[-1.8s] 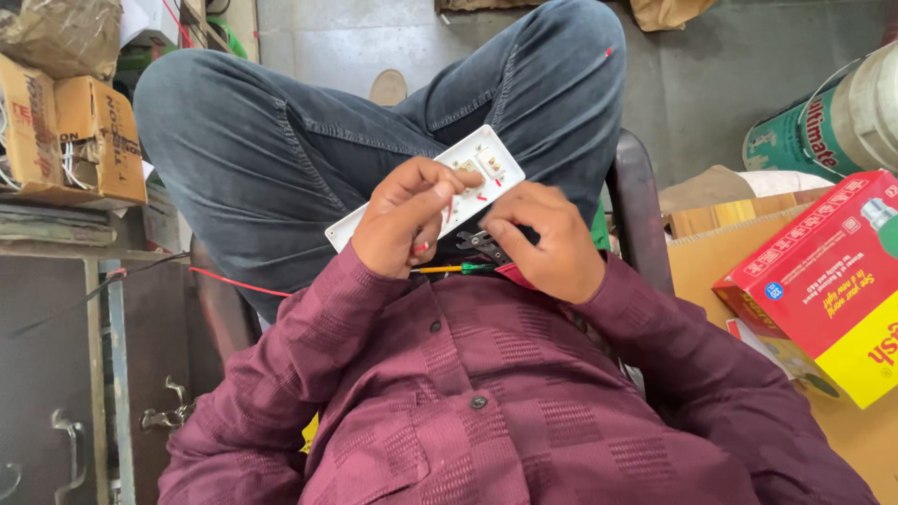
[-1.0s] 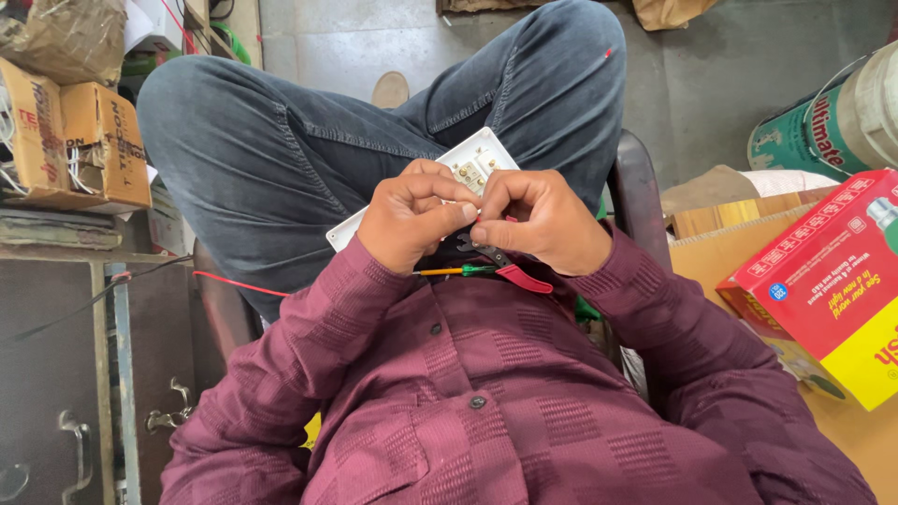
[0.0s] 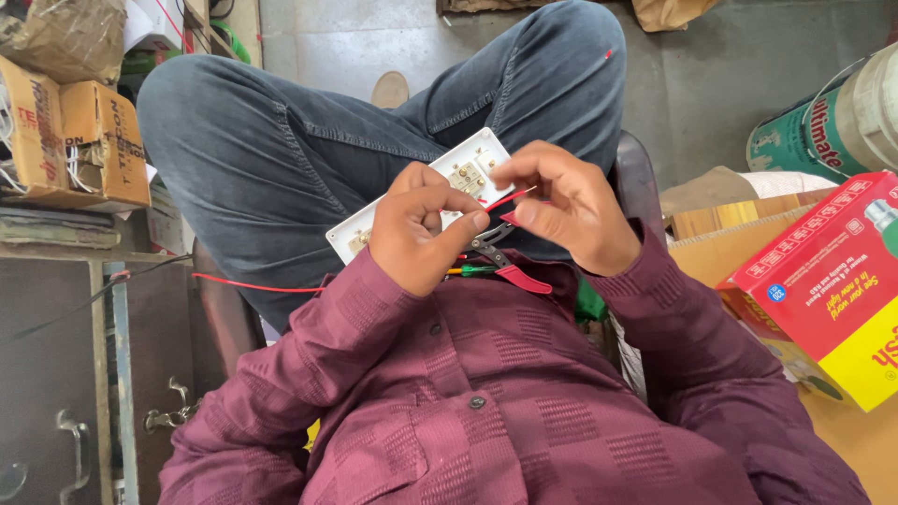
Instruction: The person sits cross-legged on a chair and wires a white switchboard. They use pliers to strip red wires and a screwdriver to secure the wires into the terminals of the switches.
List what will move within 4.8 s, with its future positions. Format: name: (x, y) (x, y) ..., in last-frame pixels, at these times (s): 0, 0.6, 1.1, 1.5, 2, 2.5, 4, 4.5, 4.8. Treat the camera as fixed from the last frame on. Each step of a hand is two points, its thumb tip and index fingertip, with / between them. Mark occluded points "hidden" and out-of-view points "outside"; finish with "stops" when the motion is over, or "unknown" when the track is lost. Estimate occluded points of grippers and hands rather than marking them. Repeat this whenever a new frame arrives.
short red wire: (505, 199) (488, 190) (507, 189) (503, 192) (497, 190) (491, 190) stops
left hand: (481, 225)/(477, 214) (471, 196)/(459, 194) (471, 211)/(464, 176) (474, 205)/(473, 195) (474, 202)/(474, 194) (470, 201)/(470, 186) (486, 203)/(483, 196) (487, 203)/(471, 200) (487, 198)/(469, 198)
right hand: (519, 205)/(507, 194) (509, 195)/(510, 183) (518, 192)/(523, 187) (515, 196)/(519, 190) (507, 194)/(511, 189) (503, 195)/(507, 187) (511, 194)/(501, 190) (488, 187)/(491, 176) (497, 182)/(504, 166)

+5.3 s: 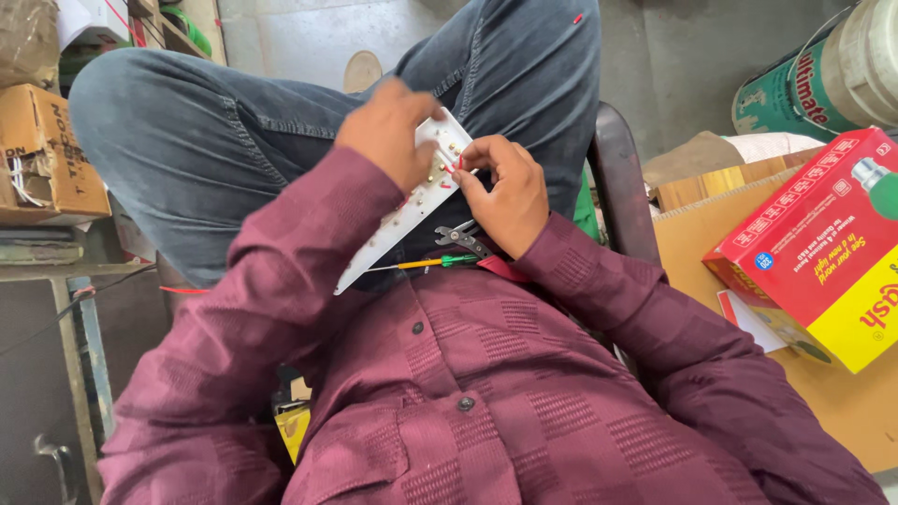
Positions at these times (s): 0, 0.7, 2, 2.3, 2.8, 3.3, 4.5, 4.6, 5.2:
white switchboard: (407, 203) (394, 212) (388, 233) (378, 231) (377, 232) (377, 235) (374, 235) (374, 235) (373, 217)
short red wire: (459, 164) (432, 165) (429, 182) (424, 174) (425, 178) (422, 178) (413, 177) (415, 170) (419, 156)
left hand: (436, 143)/(439, 120) (394, 105)/(408, 88) (428, 146)/(414, 146) (408, 152)/(430, 140) (415, 158)/(419, 154) (418, 131)/(414, 129) (405, 105)/(399, 108) (407, 106)/(401, 109) (410, 98)/(411, 98)
right hand: (458, 173)/(467, 160) (441, 161)/(441, 149) (433, 173)/(450, 145) (432, 175)/(447, 145) (435, 176)/(447, 146) (430, 180)/(433, 170) (416, 161)/(438, 155) (419, 159)/(443, 155) (475, 264)/(471, 254)

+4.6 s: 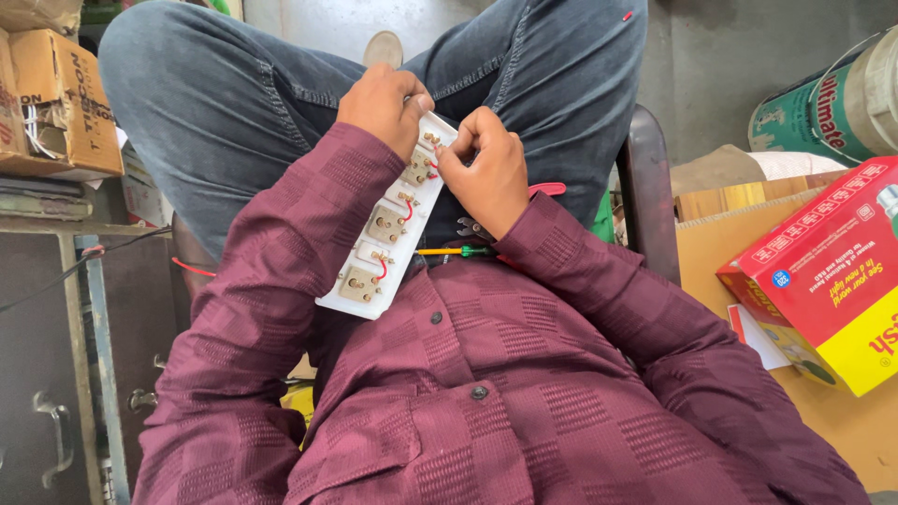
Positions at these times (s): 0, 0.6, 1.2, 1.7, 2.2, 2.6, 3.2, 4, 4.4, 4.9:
white switchboard: (387, 219) (389, 200) (397, 217) (383, 211) (358, 189) (404, 224) stops
green and yellow screwdriver: (456, 251) (456, 251) (458, 256) (457, 255) (460, 284) (567, 172) (527, 159) (497, 161) (503, 161) (493, 170)
short red wire: (435, 157) (440, 143) (453, 167) (431, 152) (408, 126) (460, 177) (463, 180) (458, 184) stops
left hand: (434, 91)/(427, 93) (438, 83)/(439, 83) (447, 143)/(464, 122) (420, 129)/(440, 116) (388, 100)/(413, 82) (464, 166)/(484, 149) (466, 167)/(487, 154) (464, 166)/(485, 155) (457, 162)/(488, 155) (450, 157)/(484, 161)
right hand: (441, 146)/(465, 144) (488, 257)/(485, 247) (487, 262)/(480, 244) (491, 256)/(484, 245) (498, 258)/(472, 246) (610, 180)/(610, 163) (579, 167)/(552, 162) (512, 180)/(527, 158) (521, 178)/(532, 152) (509, 174)/(547, 168)

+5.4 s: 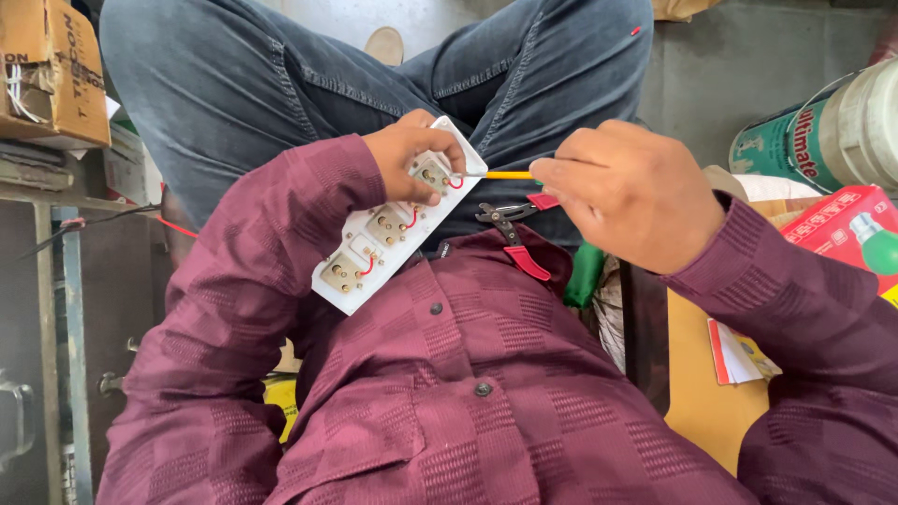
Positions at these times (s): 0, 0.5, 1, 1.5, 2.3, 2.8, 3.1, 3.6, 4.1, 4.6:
white switchboard: (398, 217) (398, 218) (399, 220) (397, 218) (395, 219) (429, 179) (433, 188) stops
green and yellow screwdriver: (525, 175) (510, 179) (503, 187) (483, 183) (497, 181) (482, 245) (424, 249) (436, 248) stops
short red wire: (459, 184) (457, 185) (456, 187) (453, 183) (452, 183) (500, 177) (511, 184) stops
long red wire: (178, 227) (178, 227) (178, 227) (178, 227) (178, 227) (178, 227) (178, 227) (148, 251) hidden hidden
left hand: (443, 207)/(469, 175) (445, 206)/(467, 184) (445, 208)/(469, 187) (445, 205)/(466, 183) (441, 202)/(466, 180) (470, 176)/(500, 164) (421, 156)/(437, 91) (222, 99)/(218, 96) (120, 118)/(129, 106) (140, 210)/(133, 200)
right hand: (557, 189)/(541, 171) (553, 205)/(523, 184) (543, 216)/(520, 194) (518, 199)/(525, 194) (512, 192)/(551, 195) (493, 260)/(496, 238) (454, 261)/(448, 242) (478, 215)/(465, 197) (504, 202)/(491, 186) (555, 216)/(556, 185)

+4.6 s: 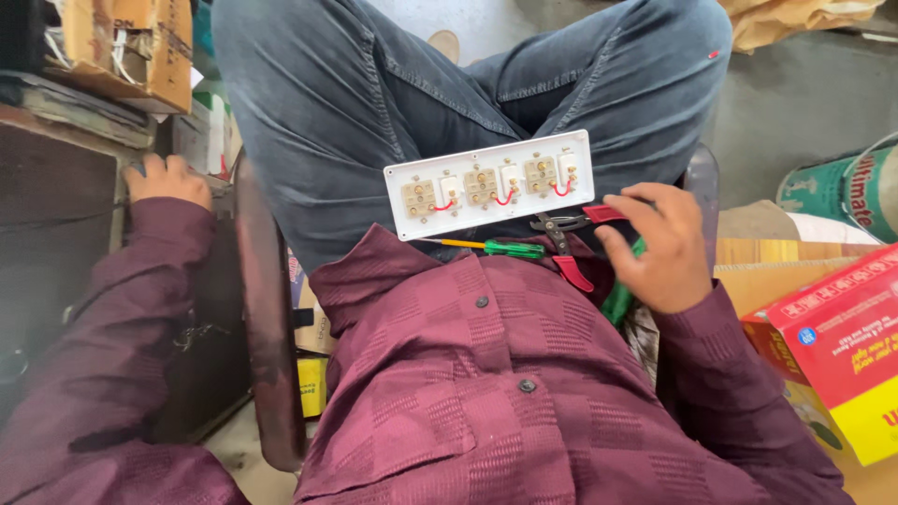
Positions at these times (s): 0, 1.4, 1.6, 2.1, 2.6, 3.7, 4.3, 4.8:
red-handled wire stripping pliers: (567, 236) (567, 236) (567, 236) (567, 236) (567, 236) (567, 236) (625, 245) (574, 218)
long red wire: hidden outside outside outside (424, 150) (493, 156) (498, 183) (261, 301)
left hand: (201, 179)/(196, 170) outside outside outside (373, 153)/outside (462, 185)/(488, 179) (488, 189)/(500, 188) (514, 209)/(529, 200)
right hand: (601, 232)/(607, 202) (615, 141)/(621, 126) (633, 140)/(636, 125) (425, 59)/(419, 41) (649, 169)/(629, 151) (544, 284)/(530, 265) (598, 266)/(636, 205) (563, 250)/(567, 183)

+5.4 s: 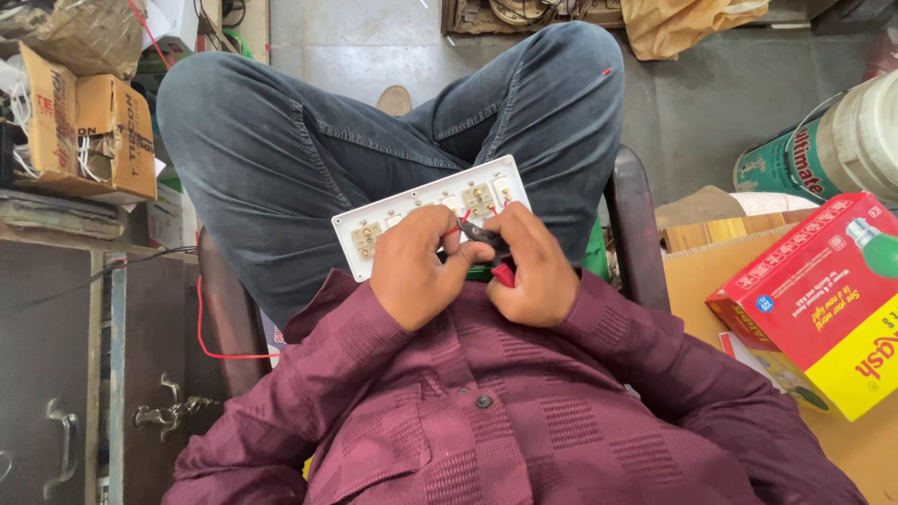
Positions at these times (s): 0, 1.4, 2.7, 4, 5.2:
red-handled wire stripping pliers: (495, 248) (481, 280) stops
long red wire: (224, 355) (381, 310) (260, 277) (261, 293) (262, 291)
left hand: (484, 247)/(444, 249) (437, 230)/(435, 216) (423, 213)/(424, 216) (455, 211)/(453, 199) (452, 234)/(449, 230)
right hand: (500, 277)/(488, 234) (440, 242)/(449, 232) (430, 228)/(444, 214) (473, 215)/(469, 201) (484, 217)/(474, 215)

